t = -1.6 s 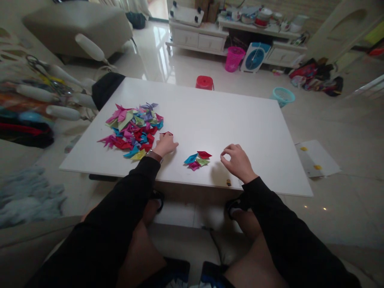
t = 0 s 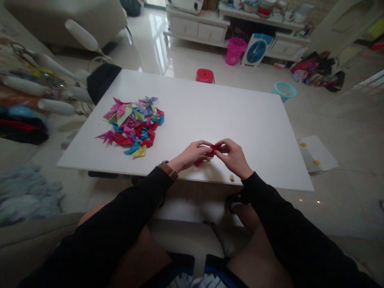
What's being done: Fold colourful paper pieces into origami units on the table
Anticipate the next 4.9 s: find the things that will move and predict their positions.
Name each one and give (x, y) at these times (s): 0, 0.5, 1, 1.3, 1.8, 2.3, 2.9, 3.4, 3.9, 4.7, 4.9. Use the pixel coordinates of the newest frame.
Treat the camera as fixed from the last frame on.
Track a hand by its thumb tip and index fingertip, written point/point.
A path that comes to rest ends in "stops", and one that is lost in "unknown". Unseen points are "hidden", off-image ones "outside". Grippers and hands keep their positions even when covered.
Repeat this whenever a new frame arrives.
red origami piece: (212, 150) (213, 150) (217, 151) (221, 160) (216, 159) (212, 157) stops
yellow origami piece: (140, 152) (140, 152) (140, 152) (140, 152) (140, 152) (140, 152) hidden hidden hidden (211, 147) (212, 145)
left hand: (212, 149)/(213, 148) (211, 153)/(213, 149) (207, 145)/(208, 144) (202, 142)/(204, 141) (200, 143)/(203, 142) (197, 144)/(201, 143) (161, 145)/(152, 142) (159, 148)/(152, 146) (167, 146)/(160, 144) (206, 142)/(210, 141) (207, 142)/(208, 140)
right hand: (214, 150)/(216, 149) (215, 153)/(211, 151) (218, 151)/(218, 154) (224, 157)/(222, 161) (219, 157)/(218, 160) (219, 154)/(214, 154) (220, 157)/(213, 155) (221, 156)/(216, 154) (220, 156)/(216, 155) (209, 151)/(216, 145) (210, 150)/(218, 143)

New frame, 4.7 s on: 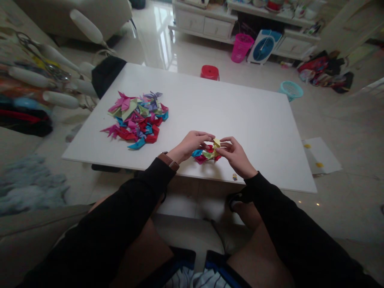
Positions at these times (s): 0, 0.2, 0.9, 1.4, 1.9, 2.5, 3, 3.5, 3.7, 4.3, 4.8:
left hand: (212, 139)/(216, 139) (212, 139)/(213, 137) (216, 149)/(218, 151) (217, 146)/(217, 147) (216, 145)/(218, 146) (215, 145)/(216, 148) (215, 143)/(216, 148) (215, 143)/(219, 136) (217, 145)/(220, 138) (220, 147)/(219, 144) (217, 150)/(218, 142)
right hand: (215, 148)/(221, 143) (216, 148)/(223, 141) (214, 151)/(223, 141) (217, 147)/(225, 142) (219, 144)/(223, 144) (216, 146)/(221, 145) (219, 144)/(224, 144) (222, 143)/(224, 143) (224, 143)/(226, 142) (219, 145)/(222, 146) (221, 147)/(222, 150)

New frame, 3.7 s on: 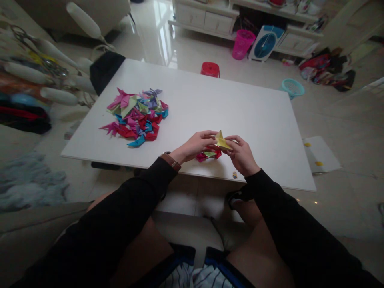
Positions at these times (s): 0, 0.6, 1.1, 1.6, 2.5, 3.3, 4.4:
yellow origami piece: (222, 142) (218, 141) (219, 144) (211, 163) stops
red origami piece: (151, 135) (151, 135) (151, 135) (151, 135) hidden hidden (216, 142)
left hand: (217, 143)/(221, 136) (220, 144)/(220, 141) (217, 148)/(218, 140) (206, 138)/(210, 135) (166, 141)/(160, 136) (172, 140)/(167, 139) (212, 145)/(208, 141)
right hand: (224, 141)/(226, 140) (220, 142)/(222, 144) (221, 145)/(222, 148) (213, 163)/(214, 165) (214, 158)/(215, 158) (220, 156)/(219, 157) (220, 145)/(221, 145)

